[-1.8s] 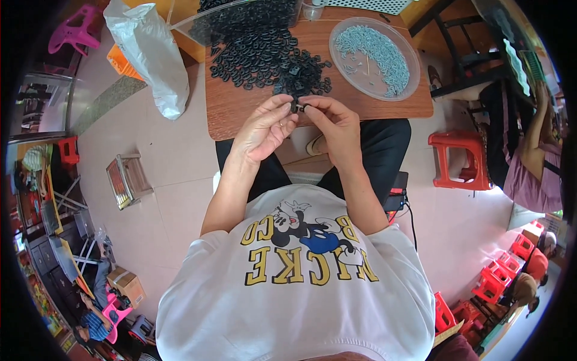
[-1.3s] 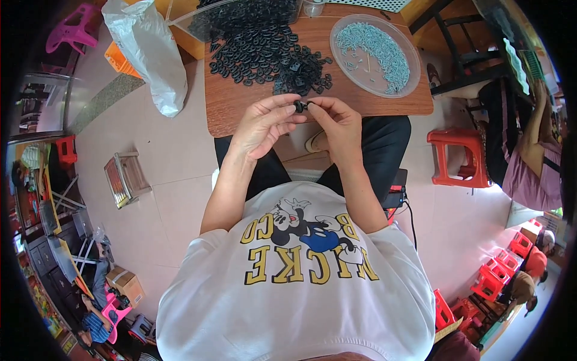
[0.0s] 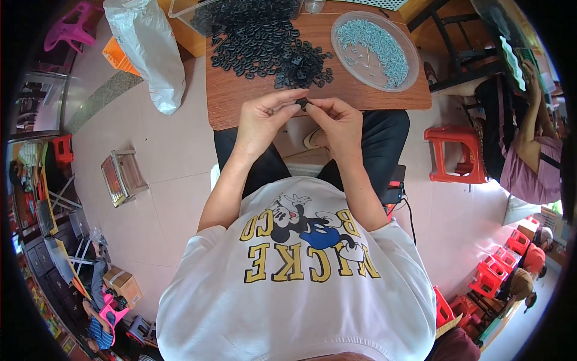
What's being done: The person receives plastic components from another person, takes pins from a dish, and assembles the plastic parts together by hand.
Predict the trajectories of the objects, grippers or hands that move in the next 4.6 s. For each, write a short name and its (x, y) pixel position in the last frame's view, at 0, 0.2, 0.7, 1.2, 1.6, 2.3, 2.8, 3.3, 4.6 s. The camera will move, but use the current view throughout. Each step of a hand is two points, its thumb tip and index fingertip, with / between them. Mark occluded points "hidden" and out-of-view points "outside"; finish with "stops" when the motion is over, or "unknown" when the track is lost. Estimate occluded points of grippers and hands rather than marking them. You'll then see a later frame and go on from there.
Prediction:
left hand: (295, 108)/(300, 89) (297, 106)/(302, 89) (298, 107)/(302, 94) (294, 108)/(299, 99) (299, 120)/(301, 103) (301, 118)/(304, 102) (304, 121)/(304, 98) (282, 125)/(285, 113) (293, 157)/(297, 154)
right hand: (311, 108)/(310, 104) (311, 108)/(309, 103) (307, 113)/(308, 91) (305, 117)/(304, 97) (306, 117)/(305, 100) (310, 117)/(310, 104) (318, 114)/(314, 106) outside outside

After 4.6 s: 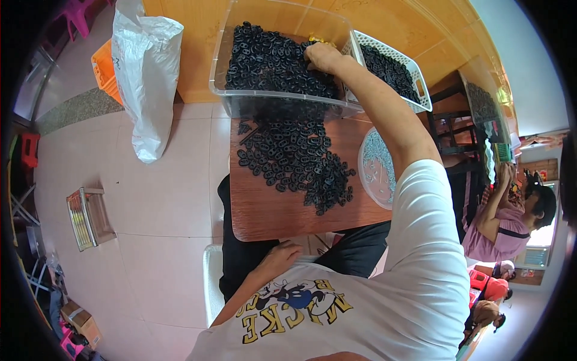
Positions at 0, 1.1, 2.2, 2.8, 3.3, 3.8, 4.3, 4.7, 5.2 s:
small black plastic clip: hidden hidden (358, 233) (364, 229) (376, 223) (368, 226) (366, 232) (360, 230) (348, 231)
left hand: (298, 254)/(300, 250) (295, 253)/(297, 247) (383, 180)/(384, 174) (385, 178)/(386, 174) (365, 216)/(367, 213) (363, 224)/(362, 211) (361, 230)/(360, 213) (355, 228)/(353, 213) (345, 232)/(342, 215)
right hand: (312, 68)/(309, 60) (361, 198)/(360, 191) (359, 234)/(359, 230) (365, 232)/(364, 226) (378, 228)/(378, 217) (370, 230)/(368, 222) (367, 236)/(367, 228) (363, 234)/(362, 225) (350, 237)/(348, 230)

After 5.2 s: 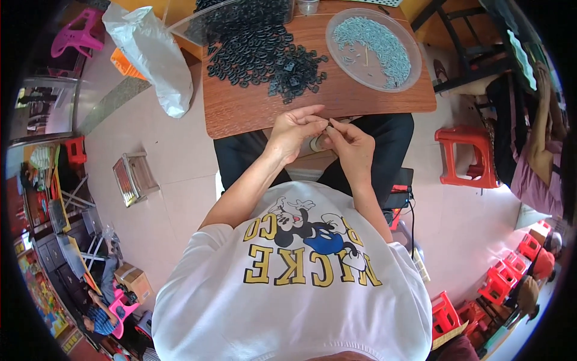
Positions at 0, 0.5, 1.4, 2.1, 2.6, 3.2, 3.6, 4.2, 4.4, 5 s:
small black plastic clip: (329, 124) (326, 118) (300, 107) (293, 111) (297, 113) (297, 115) (300, 116) hidden hidden hidden
black oval plastic piece: hidden (244, 83) (277, 96) (289, 106) (294, 109) (294, 112) (297, 114) hidden hidden hidden
left hand: (322, 123)/(322, 107) (248, 88)/(243, 80) (270, 99)/(275, 88) (282, 109)/(282, 98) (287, 116)/(288, 102) (291, 124)/(290, 106) (294, 124)/(295, 109) (295, 134)/(293, 109) (298, 137)/(300, 119) (291, 141)/(296, 129)
right hand: (331, 130)/(330, 123) (329, 122)/(328, 115) (306, 109)/(302, 104) (300, 113)/(299, 105) (302, 118)/(303, 100) (300, 122)/(297, 102) (304, 122)/(302, 108) (333, 77)/(328, 67) outside (320, 91)/(324, 85)

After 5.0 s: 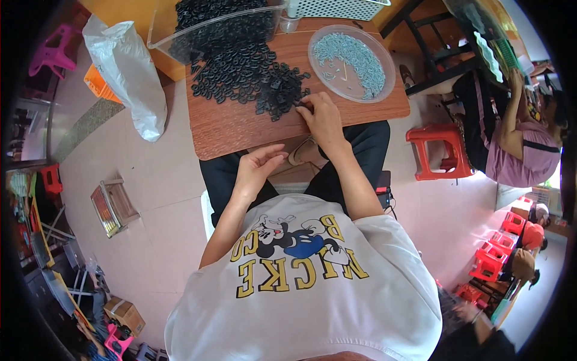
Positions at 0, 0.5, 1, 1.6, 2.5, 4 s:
small black plastic clip: (298, 104) (340, 140) (337, 148) (341, 119) (318, 121) (313, 136)
left hand: (280, 157)/(282, 145) (312, 77)/(313, 74) (314, 63)/(316, 62) (312, 105)/(316, 103) (305, 119)/(306, 110) (293, 132)/(292, 120)
right hand: (304, 107)/(307, 100) (342, 142)/(339, 139) (343, 146)/(341, 144) (341, 124)/(338, 116) (321, 126)/(320, 119) (314, 140)/(313, 137)

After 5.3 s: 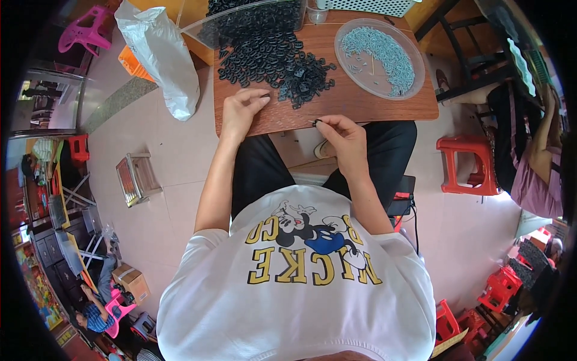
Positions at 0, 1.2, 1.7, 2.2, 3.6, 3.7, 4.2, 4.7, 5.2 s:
small black plastic clip: (316, 122) (304, 118) (315, 114) (307, 121) (313, 127) (312, 127) hidden hidden hidden
black oval plastic piece: (265, 95) (303, 106) (300, 108) (303, 110) (310, 126) (309, 126) hidden hidden hidden
small black plastic clip: hidden hidden hidden hidden hidden hidden hidden (280, 98) (317, 115)
left hand: (264, 101)/(263, 93) (295, 107)/(302, 98) (290, 110)/(296, 103) (292, 113)/(297, 107) (306, 134)/(307, 122) (305, 136)/(305, 120) (257, 114)/(261, 105) (247, 110)/(248, 103) (250, 111)/(253, 105)
right hand: (320, 126)/(319, 121) (312, 123)/(311, 115) (321, 117)/(318, 112) (313, 120)/(312, 116) (317, 130)/(315, 120) (316, 132)/(313, 122) outside (286, 100)/(285, 95) (282, 100)/(282, 96)

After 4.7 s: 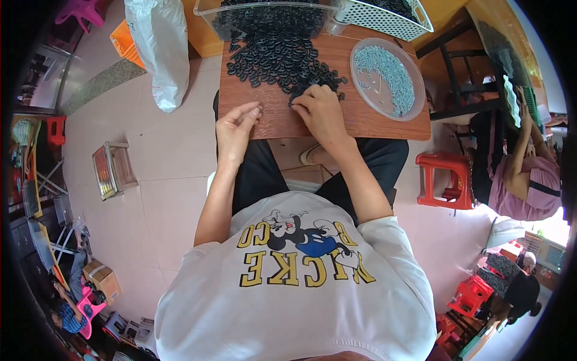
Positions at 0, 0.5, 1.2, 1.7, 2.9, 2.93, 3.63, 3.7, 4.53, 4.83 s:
small black plastic clip: (292, 104) (325, 126) (364, 156) (381, 153) (354, 125) (354, 125) (356, 133) (356, 134) (347, 137) (339, 136)
left hand: (256, 111)/(257, 103) (260, 113)/(263, 107) (387, 92)/(390, 89) (386, 91)/(387, 87) (342, 120)/(345, 109) (343, 121)/(345, 110) (345, 128)/(346, 117) (345, 130)/(347, 119) (256, 93)/(252, 88) (255, 84)/(249, 79)
right hand: (297, 107)/(298, 102) (294, 106)/(295, 102) (368, 159)/(365, 151) (383, 156)/(381, 150) (358, 131)/(357, 122) (358, 132)/(357, 123) (359, 139)/(358, 131) (358, 140)/(358, 133) (350, 141)/(349, 134) (342, 140)/(341, 134)

